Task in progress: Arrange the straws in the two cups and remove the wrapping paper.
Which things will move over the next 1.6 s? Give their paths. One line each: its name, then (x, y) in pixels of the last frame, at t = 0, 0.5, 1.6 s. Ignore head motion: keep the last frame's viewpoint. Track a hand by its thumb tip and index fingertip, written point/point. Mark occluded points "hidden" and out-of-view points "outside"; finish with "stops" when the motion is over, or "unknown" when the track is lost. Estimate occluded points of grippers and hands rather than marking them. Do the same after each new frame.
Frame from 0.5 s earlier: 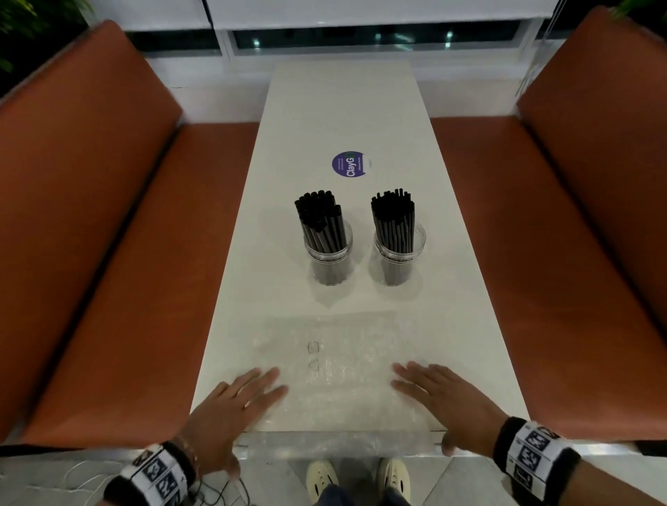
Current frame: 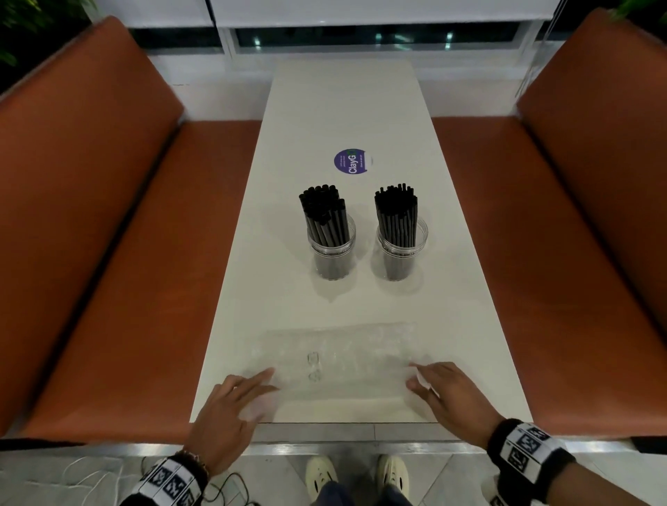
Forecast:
clear plastic wrapping bag: (336, 363) (333, 356) (375, 376)
left hand: (271, 405)/(282, 391) (275, 360)/(257, 389) (369, 368)/(361, 343)
right hand: (407, 383)/(404, 371) (398, 357)/(425, 370) (392, 378)/(382, 357)

